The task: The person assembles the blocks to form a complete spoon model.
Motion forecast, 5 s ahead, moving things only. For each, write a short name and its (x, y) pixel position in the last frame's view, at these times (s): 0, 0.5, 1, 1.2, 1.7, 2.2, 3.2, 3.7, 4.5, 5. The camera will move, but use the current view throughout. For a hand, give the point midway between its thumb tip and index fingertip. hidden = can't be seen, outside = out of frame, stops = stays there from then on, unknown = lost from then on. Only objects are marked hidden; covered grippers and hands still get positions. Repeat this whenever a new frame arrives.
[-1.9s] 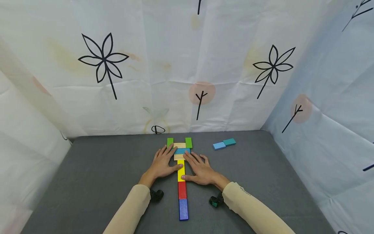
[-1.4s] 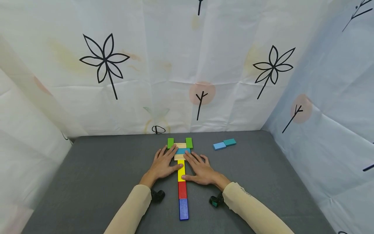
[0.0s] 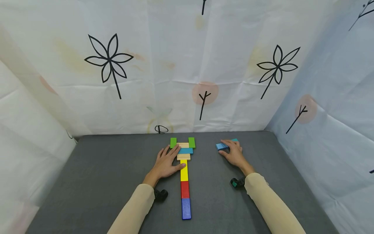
light blue rectangular block: (222, 146) (218, 149) (198, 139) (191, 138) (184, 137) (182, 139) stops
right hand: (220, 147) (216, 148) (196, 140) (189, 138) (181, 137) (180, 138) (180, 139) (192, 139) (220, 141) (229, 143)

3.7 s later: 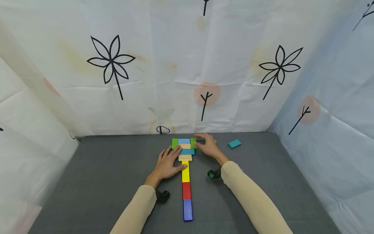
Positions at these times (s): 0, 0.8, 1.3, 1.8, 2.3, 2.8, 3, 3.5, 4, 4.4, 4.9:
teal rectangular block: (234, 144) (234, 144) (234, 144) (234, 145) (233, 145) (228, 143) (223, 142) (207, 141) (190, 137) (188, 135) (184, 135)
right hand: (194, 140) (222, 142) (231, 144) (234, 145) (234, 145) (228, 144) (223, 144) (206, 142) (190, 137) (187, 135) (184, 135)

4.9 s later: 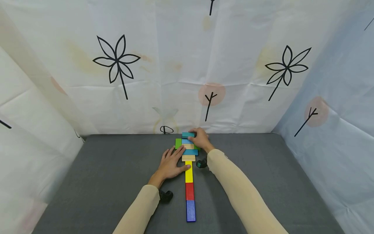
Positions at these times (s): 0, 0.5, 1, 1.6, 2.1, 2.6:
right hand: (188, 135) (187, 135) (187, 136) (187, 135) (198, 138) (198, 144)

